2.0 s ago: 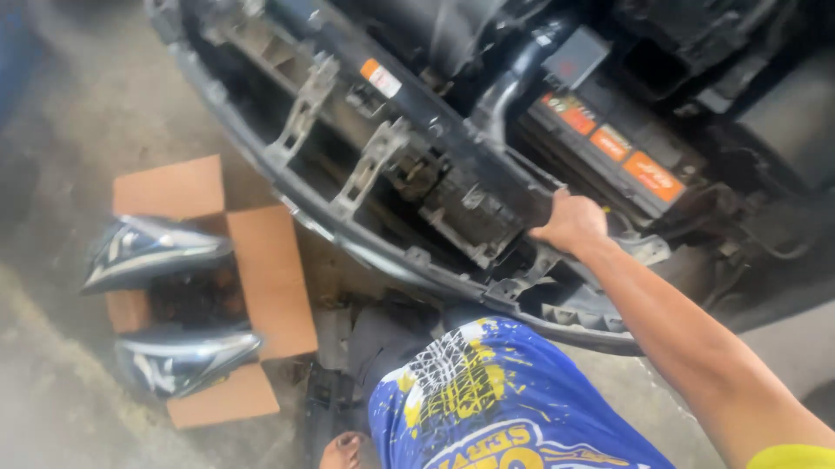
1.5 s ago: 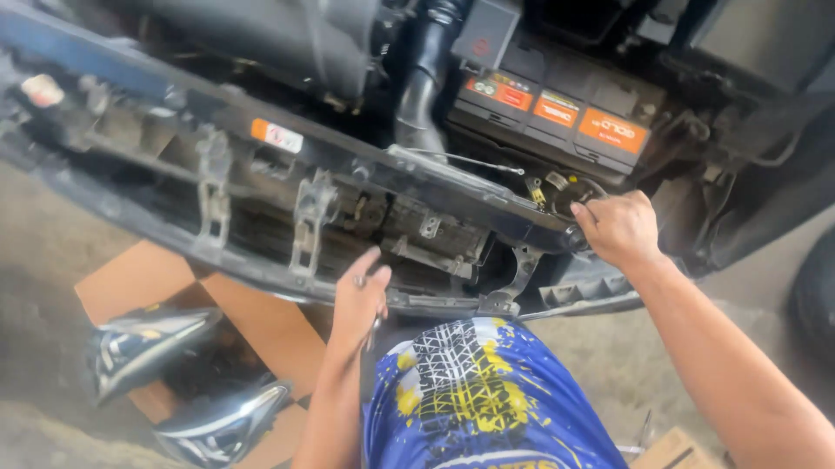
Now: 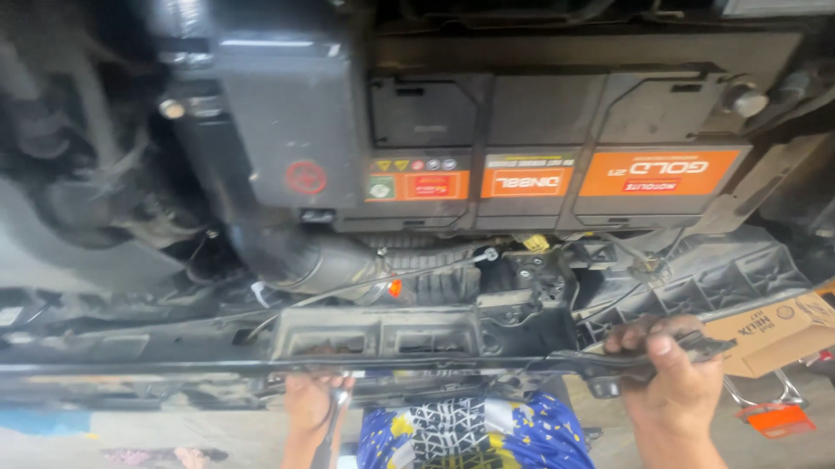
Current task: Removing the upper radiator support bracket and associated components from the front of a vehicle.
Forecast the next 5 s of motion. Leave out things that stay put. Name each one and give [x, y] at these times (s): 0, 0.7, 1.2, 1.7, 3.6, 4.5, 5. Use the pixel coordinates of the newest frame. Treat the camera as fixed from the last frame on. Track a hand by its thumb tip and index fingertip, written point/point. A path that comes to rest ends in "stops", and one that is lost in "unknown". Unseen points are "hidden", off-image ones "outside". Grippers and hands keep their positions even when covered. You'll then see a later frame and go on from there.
black upper radiator support bar: [117, 358] [150, 363] [124, 352] [135, 321] hidden outside outside
ratchet wrench with socket: [331, 423] [354, 406] [407, 413] [524, 372] outside outside hidden
left hand: [299, 372]/[320, 375] [329, 336]/[339, 344] [430, 408]/[425, 373] [546, 390]/[527, 358] outside outside outside
right hand: [654, 346]/[660, 350] [690, 311]/[685, 312] [658, 329]/[682, 312] [658, 293]/[665, 278] unknown

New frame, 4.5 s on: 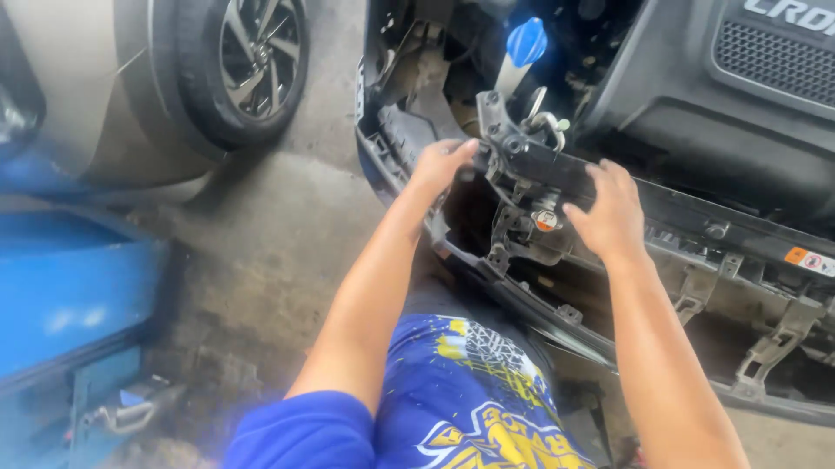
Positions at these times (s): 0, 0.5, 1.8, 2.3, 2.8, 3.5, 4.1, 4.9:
black upper radiator support bar: [802, 258] [783, 227] outside outside outside outside outside outside
ratchet wrench with socket: [437, 208] hidden hidden [536, 69] [510, 44] [537, 5] [559, 4] hidden
left hand: [474, 148]/[471, 151] [499, 131]/[495, 126] [616, 11]/[604, 23] [576, 9]/[565, 30] outside/[562, 14] outside outside [578, 11]/[564, 25]
right hand: [567, 211]/[589, 173] [543, 193]/[559, 171] [729, 217]/[750, 220] [828, 188]/[806, 180] outside [833, 154]/[810, 159] [737, 262]/[727, 258] [757, 252]/[761, 261]

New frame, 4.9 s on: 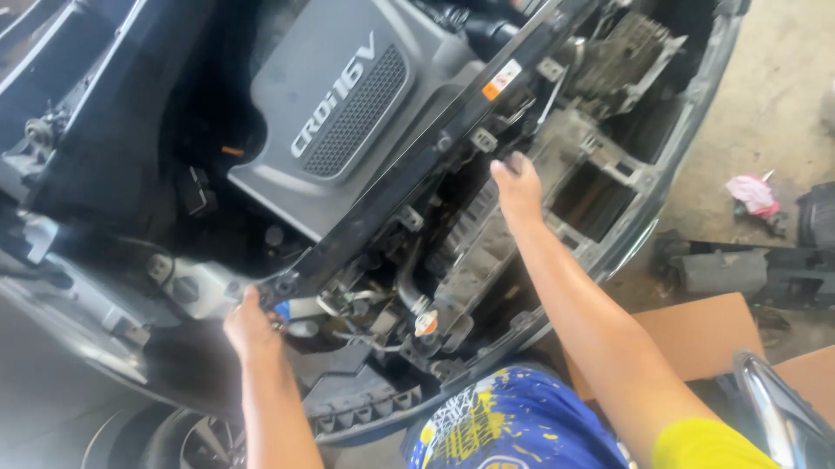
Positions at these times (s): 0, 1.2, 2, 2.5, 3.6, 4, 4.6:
black upper radiator support bar: [493, 91] [475, 74] [492, 62] [493, 62] [496, 73] [477, 58] [469, 25]
ratchet wrench with socket: hidden [246, 358] [278, 304] [288, 302] [305, 302] [310, 354] [349, 348]
left hand: [250, 285]/[258, 293] [227, 320]/[239, 327] [255, 276]/[262, 279] [263, 280]/[262, 272] [278, 300]/[278, 289] [286, 320]/[293, 305] [321, 315]/[326, 296]
right hand: [496, 165]/[510, 154] [495, 64]/[507, 63] [510, 50]/[524, 44] [511, 75]/[510, 78] [489, 108]/[483, 119] [488, 76]/[482, 86] [472, 40]/[464, 52]

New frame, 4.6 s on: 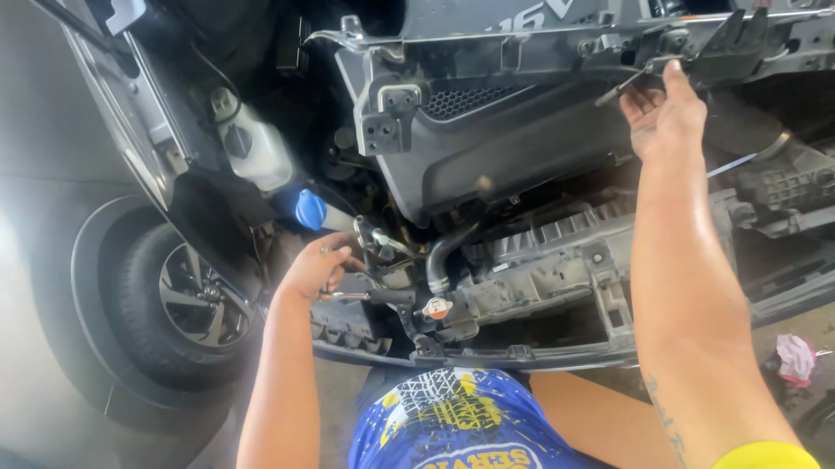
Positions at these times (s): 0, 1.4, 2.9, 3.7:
black upper radiator support bar: [691, 46] outside outside outside
ratchet wrench with socket: [355, 296] [386, 123] [455, 374] [313, 325]
left hand: [346, 252]/[360, 234] [376, 78]/[367, 73] [445, 324]/[458, 312] [311, 313]/[314, 327]
right hand: [678, 63]/[657, 68] [690, 1]/[684, 1] [470, 394]/[461, 360] [320, 354]/[330, 337]

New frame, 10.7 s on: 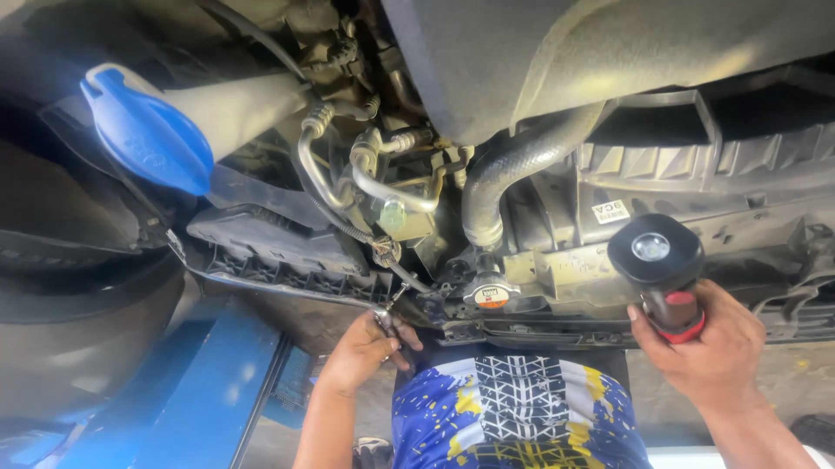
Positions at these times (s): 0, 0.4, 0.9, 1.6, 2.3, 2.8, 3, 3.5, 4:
ratchet wrench with socket: [388, 322] [352, 339] [291, 374] outside outside outside outside outside outside
red and black work light: [665, 287] [680, 249] [587, 332] outside outside outside outside outside outside
left hand: [398, 342]/[406, 327] [364, 362]/[371, 333] [324, 387]/[334, 366] outside outside outside outside outside outside
right hand: [636, 312]/[668, 298] [637, 296]/[672, 282] [582, 376]/[625, 346] [481, 468]/[494, 423] [629, 322]/[649, 299] [799, 304]/[806, 283] [811, 306]/[817, 279] outside outside

